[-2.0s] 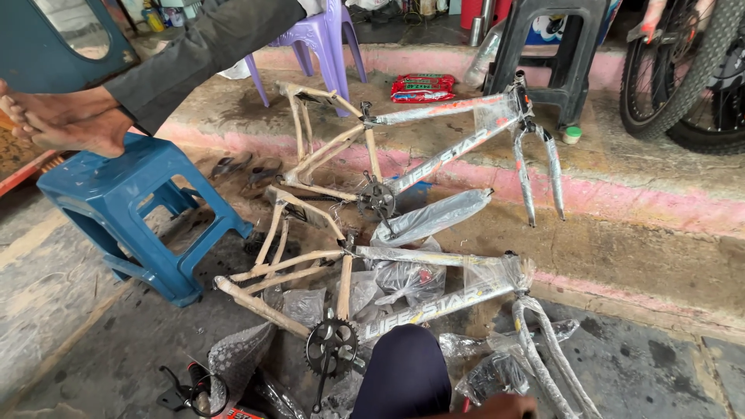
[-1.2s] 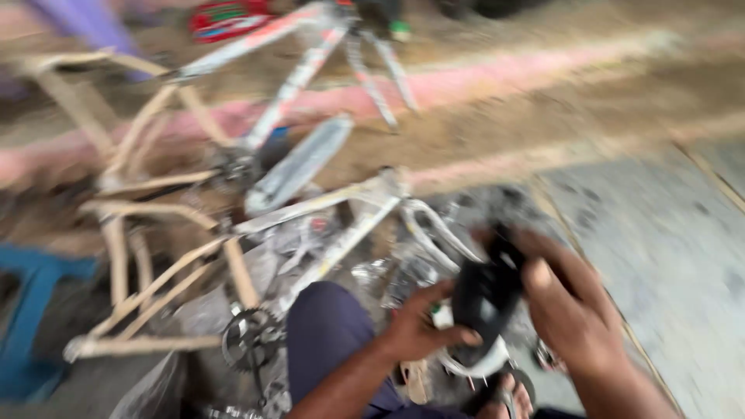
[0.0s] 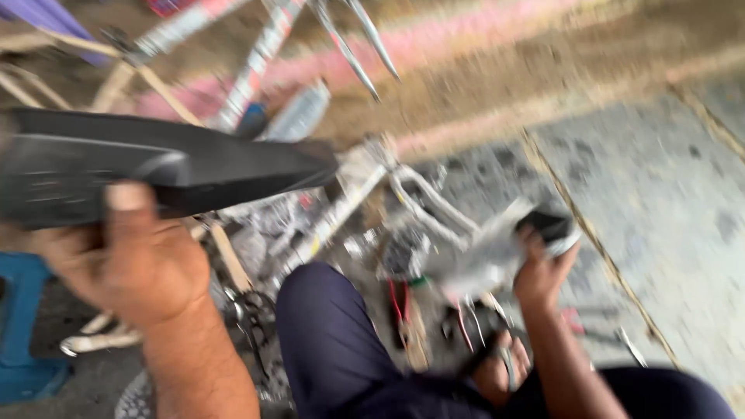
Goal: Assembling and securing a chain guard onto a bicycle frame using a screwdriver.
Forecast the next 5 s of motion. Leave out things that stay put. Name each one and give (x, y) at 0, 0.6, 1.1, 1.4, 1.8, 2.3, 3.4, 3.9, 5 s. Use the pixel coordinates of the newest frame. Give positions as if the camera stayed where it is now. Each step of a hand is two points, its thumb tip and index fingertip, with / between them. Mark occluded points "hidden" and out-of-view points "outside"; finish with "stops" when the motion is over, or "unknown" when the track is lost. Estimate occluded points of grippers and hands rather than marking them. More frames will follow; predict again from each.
plain black plastic mudguard: (163, 166) (349, 285) (309, 294) (319, 300) (308, 307) (339, 294) (349, 287) (356, 290) (358, 289)
black mudguard with red accent: (512, 244) (369, 185) stops
long translucent plastic bag: (489, 256) (367, 185) stops
green-handled screwdriver: hidden (395, 282) (395, 282) (402, 284) (430, 301) (478, 299) (427, 315) (431, 314) (422, 318)
left hand: (125, 194)/(85, 177) (333, 264)/(322, 252) (314, 292)/(299, 285) (303, 295)/(292, 280) (305, 298)/(295, 283) (339, 274)/(325, 276) (355, 278)/(345, 273) (358, 285)/(345, 281) (358, 289)/(344, 275)
right hand: (518, 238)/(537, 221) (419, 307)/(425, 295) (395, 292)/(401, 280) (403, 310)/(402, 282) (430, 335)/(442, 317) (539, 341)/(535, 322) (499, 375)/(489, 339) (498, 364)/(491, 329) (482, 369)/(476, 331)

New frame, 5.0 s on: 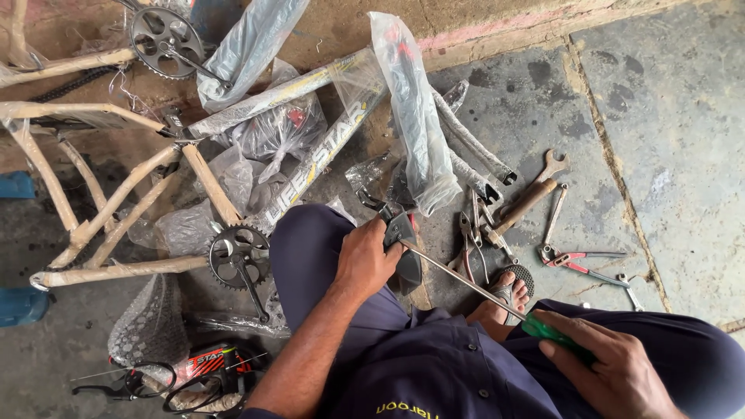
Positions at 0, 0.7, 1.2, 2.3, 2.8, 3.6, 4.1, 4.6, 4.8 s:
plain black plastic mudguard: (404, 244) (404, 246) (402, 271) (396, 277) (404, 281) (418, 288) (423, 290) (418, 288) (417, 289)
green-handled screwdriver: (514, 313) (516, 311) (528, 284) (506, 342) (523, 343) (550, 345) stops
left hand: (404, 244)/(390, 227) (403, 248)/(390, 234) (395, 260)/(380, 253) (391, 285)/(375, 293) unknown
right hand: (543, 349)/(540, 308) (541, 344)/(541, 305) (537, 326)/(541, 289) (561, 364)/(547, 347) (587, 352)/(565, 326) (605, 382)/(572, 374) (610, 379)/(582, 335) (619, 379)/(586, 359) (622, 388)/(586, 362)

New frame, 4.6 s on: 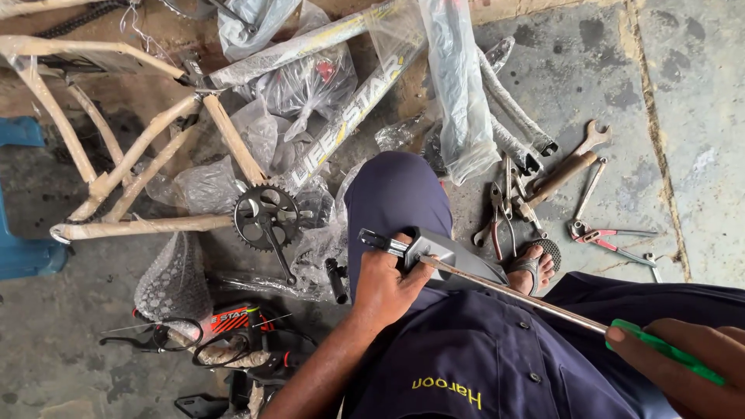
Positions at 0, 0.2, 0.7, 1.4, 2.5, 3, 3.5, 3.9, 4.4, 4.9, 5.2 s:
green-handled screwdriver: (588, 325) (587, 320) (587, 328) (588, 327) (582, 336) (574, 319) (583, 321) (576, 321) (574, 318) (574, 322) (581, 315)
right hand: (648, 359)/(619, 338) (652, 369)/(619, 343) (634, 364)/(611, 320) (634, 373)/(614, 337) (623, 360)/(606, 331) (632, 343)/(611, 316) (629, 345)/(616, 319) (635, 364)/(610, 320) (625, 359)/(592, 335) (618, 356)/(591, 347) (618, 354)/(602, 312)

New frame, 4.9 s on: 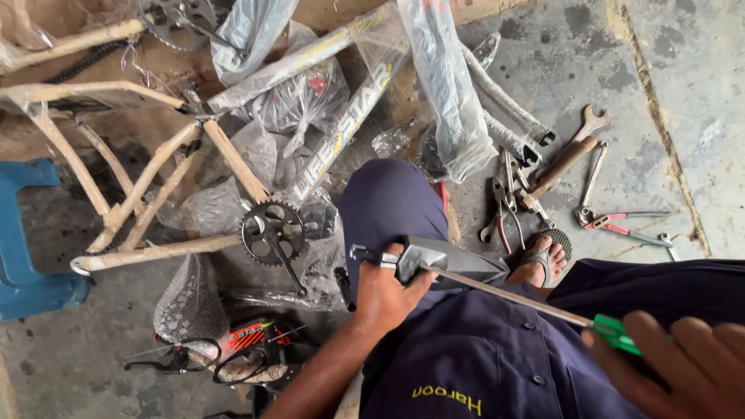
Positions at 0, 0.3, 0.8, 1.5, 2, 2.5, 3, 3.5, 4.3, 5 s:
green-handled screwdriver: (570, 318) (577, 311) (575, 306) (571, 313) (571, 313) (564, 316) (562, 315) (560, 309) (580, 303) (573, 310)
right hand: (617, 349)/(589, 342) (615, 346)/(596, 305) (620, 332)/(600, 301) (632, 343)/(604, 308) (635, 346)/(608, 296) (599, 337)/(577, 302) (617, 339)/(579, 323) (616, 343)/(584, 331) (644, 338)/(617, 300) (641, 340)/(599, 320)

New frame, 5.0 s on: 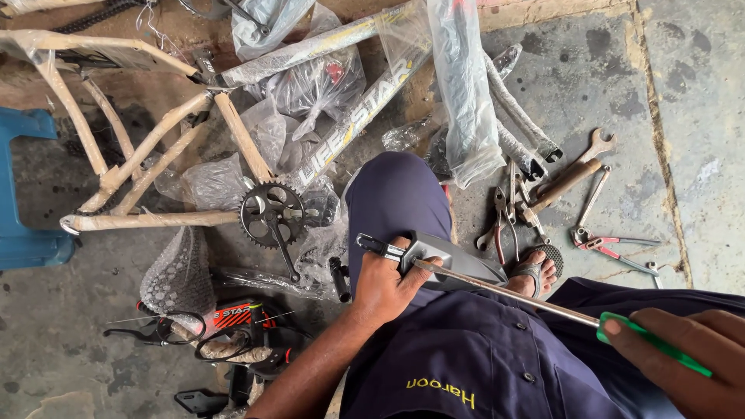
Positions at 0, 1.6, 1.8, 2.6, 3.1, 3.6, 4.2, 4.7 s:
plain black plastic mudguard: (449, 261) (313, 191) (308, 207) (372, 185) (254, 118) (315, 157) (377, 150) (377, 150)
black mudguard with red accent: (462, 86) (462, 86) (462, 86) (462, 86) (462, 86) (456, 80) (486, 77) (486, 171)
long translucent plastic bag: (462, 86) (462, 86) (462, 86) (462, 86) (462, 86) (453, 74) (469, 75) (444, 130)
green-handled screwdriver: (582, 318) (619, 166) (491, 210) (458, 231) stops
left hand: (437, 261)/(419, 256) (148, 239)/(184, 219) (96, 257)/(119, 217) (198, 233)/(220, 199) (169, 193)/(174, 180) (256, 255)/(276, 254) (280, 116)/(276, 106) (315, 15)/(324, 5)
right hand: (642, 356)/(603, 331) (551, 200)/(562, 197) (484, 230)/(497, 228) (567, 161)/(564, 137) (469, 203)/(478, 193) (455, 181)/(464, 172) (486, 209)/(479, 195) (540, 237)/(529, 225)

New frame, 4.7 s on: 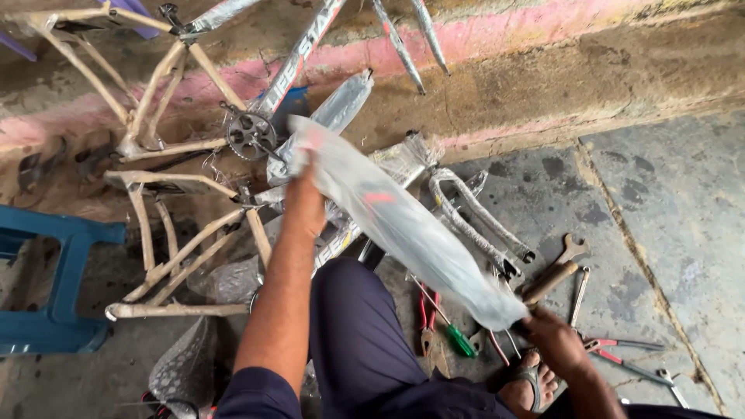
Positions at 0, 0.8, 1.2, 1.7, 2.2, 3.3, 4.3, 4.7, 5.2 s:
black mudguard with red accent: (436, 254) (487, 247) (513, 260) (365, 268) (322, 344) (319, 330) (325, 322) (322, 320) (317, 321)
long translucent plastic bag: (402, 223) (297, 244) (276, 258) stops
green-handled screwdriver: (448, 322) (448, 322) (448, 322) (441, 320) (451, 326) (443, 359) (438, 339) (452, 344) (449, 334)
left hand: (317, 155)/(326, 150) (305, 261)/(298, 250) (459, 297)/(466, 252) (385, 283)/(378, 268) (347, 334)/(345, 304) (373, 339)/(344, 320) (378, 329)/(350, 320) (376, 330)/(352, 325) (377, 329)/(350, 328)
right hand: (522, 331)/(511, 320) (597, 296)/(585, 294) (545, 241)/(542, 233) (465, 362)/(458, 352) (468, 344)/(476, 319) outside/(502, 391) (536, 388)/(498, 357) (559, 398)/(503, 378) (524, 364)/(507, 334)

